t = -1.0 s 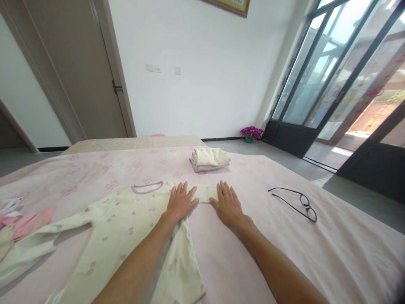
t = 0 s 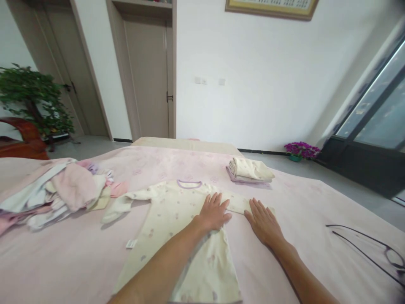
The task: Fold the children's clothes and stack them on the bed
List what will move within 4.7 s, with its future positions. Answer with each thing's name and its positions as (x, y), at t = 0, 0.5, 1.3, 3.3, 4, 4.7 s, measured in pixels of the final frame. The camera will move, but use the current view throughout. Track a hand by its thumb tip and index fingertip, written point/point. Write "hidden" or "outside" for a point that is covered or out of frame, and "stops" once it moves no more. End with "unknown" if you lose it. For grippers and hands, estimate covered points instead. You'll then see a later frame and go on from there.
left hand: (231, 216)/(229, 202) (130, 191)/(134, 187) (91, 214)/(109, 208) (160, 198)/(160, 186) (158, 197)/(159, 187) (177, 194)/(171, 186)
right hand: (248, 216)/(249, 204) (251, 216)/(248, 208) (248, 213)/(249, 202) (252, 215)/(247, 210) (209, 199)/(214, 188) (209, 198)/(213, 188)

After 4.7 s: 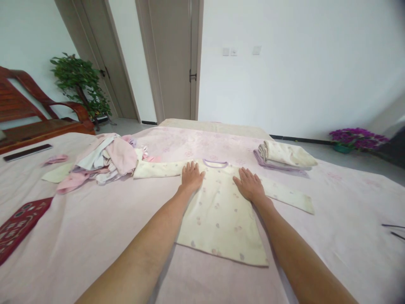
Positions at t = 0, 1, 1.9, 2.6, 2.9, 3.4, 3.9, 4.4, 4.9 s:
cream patterned long-sleeve child's shirt: (218, 201) (218, 201) (218, 201) (218, 201) (218, 201) (218, 201) (218, 201) (207, 201) (209, 201)
left hand: (204, 172)/(198, 164) (205, 201)/(207, 185) (209, 216)/(212, 198) (178, 177)/(176, 167) (171, 176)/(168, 169) (155, 171)/(151, 166) (146, 173)/(141, 169) (142, 174)/(141, 170) (152, 170)/(150, 162)
right hand: (235, 179)/(240, 170) (214, 194)/(214, 180) (224, 181)/(225, 171) (225, 171)/(229, 163) (199, 169)/(201, 160) (195, 168)/(199, 160) (214, 179)/(220, 170) stops

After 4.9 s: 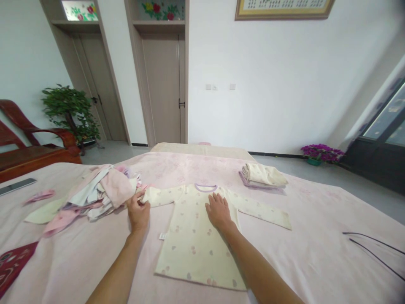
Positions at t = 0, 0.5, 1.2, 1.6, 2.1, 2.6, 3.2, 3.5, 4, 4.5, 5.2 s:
cream patterned long-sleeve child's shirt: (201, 228) (203, 230) (209, 231) (215, 231) (214, 231) (213, 224) stops
left hand: (146, 201)/(145, 193) (179, 213)/(179, 202) (168, 250)/(172, 232) (192, 251)/(196, 238) (197, 187)/(198, 192) (197, 186)/(194, 185) (193, 188)/(192, 190) (192, 187)/(192, 188) (190, 187)/(192, 183) (184, 223)/(191, 216) (192, 266)/(202, 234)
right hand: (208, 204)/(209, 197) (185, 199)/(185, 202) (206, 166)/(206, 168) (224, 167)/(222, 168) (227, 194)/(220, 190) (201, 244)/(199, 239) (193, 246)/(196, 248) (193, 247)/(192, 248) (194, 245)/(191, 246) unknown

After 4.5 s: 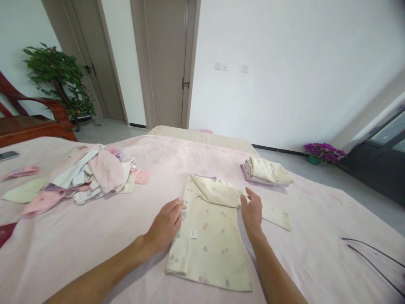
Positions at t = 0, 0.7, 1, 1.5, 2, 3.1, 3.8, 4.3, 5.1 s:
left hand: (179, 216)/(187, 209) (185, 260)/(198, 229) (184, 261)/(198, 230) outside/(201, 276) (176, 189)/(183, 186) (190, 177)/(191, 178) (190, 178)/(190, 177) (189, 176)/(190, 172) (197, 191)/(196, 180)

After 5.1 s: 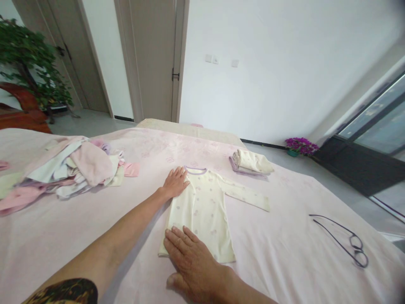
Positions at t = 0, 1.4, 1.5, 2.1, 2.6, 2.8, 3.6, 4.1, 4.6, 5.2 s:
cream patterned long-sleeve child's shirt: (201, 209) (196, 208) (196, 207) (205, 211) (200, 210) (197, 209) (191, 209) (192, 209) stops
left hand: (188, 182)/(187, 172) (208, 238)/(212, 224) (210, 220)/(212, 213) (221, 179)/(217, 178) (202, 158)/(200, 156) (193, 156)/(192, 154) (169, 173)/(169, 170) (163, 171)/(162, 164) (202, 185)/(207, 182) (203, 194)/(209, 186)
right hand: (167, 288)/(163, 243) (267, 202)/(269, 201) (266, 200)/(266, 199) (232, 198)/(229, 194) (227, 235)/(223, 212) (220, 234)/(215, 212) (214, 235)/(206, 227) (217, 255)/(210, 258) (206, 216)/(207, 198) (210, 251)/(207, 223)

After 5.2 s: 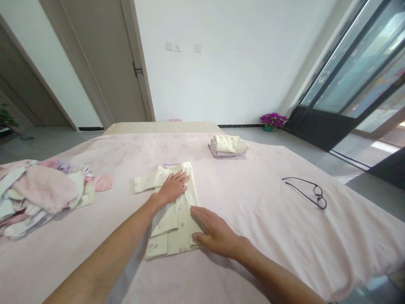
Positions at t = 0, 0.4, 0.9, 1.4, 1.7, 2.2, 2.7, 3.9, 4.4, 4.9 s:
left hand: (186, 187)/(190, 178) (185, 187)/(190, 178) (194, 246)/(194, 242) (191, 247)/(191, 245) (191, 246)/(193, 244) (190, 244)/(189, 250) (191, 246)/(190, 251) (148, 168)/(145, 168) (189, 217)/(190, 219) (187, 221)/(192, 222)
right hand: (195, 238)/(189, 213) (201, 244)/(193, 242) (215, 242)/(209, 245) (213, 243)/(209, 246) (213, 247)/(211, 251) (208, 248)/(209, 249) (196, 210)/(192, 199) (184, 176)/(184, 167) (191, 167)/(187, 170) (191, 167)/(190, 166)

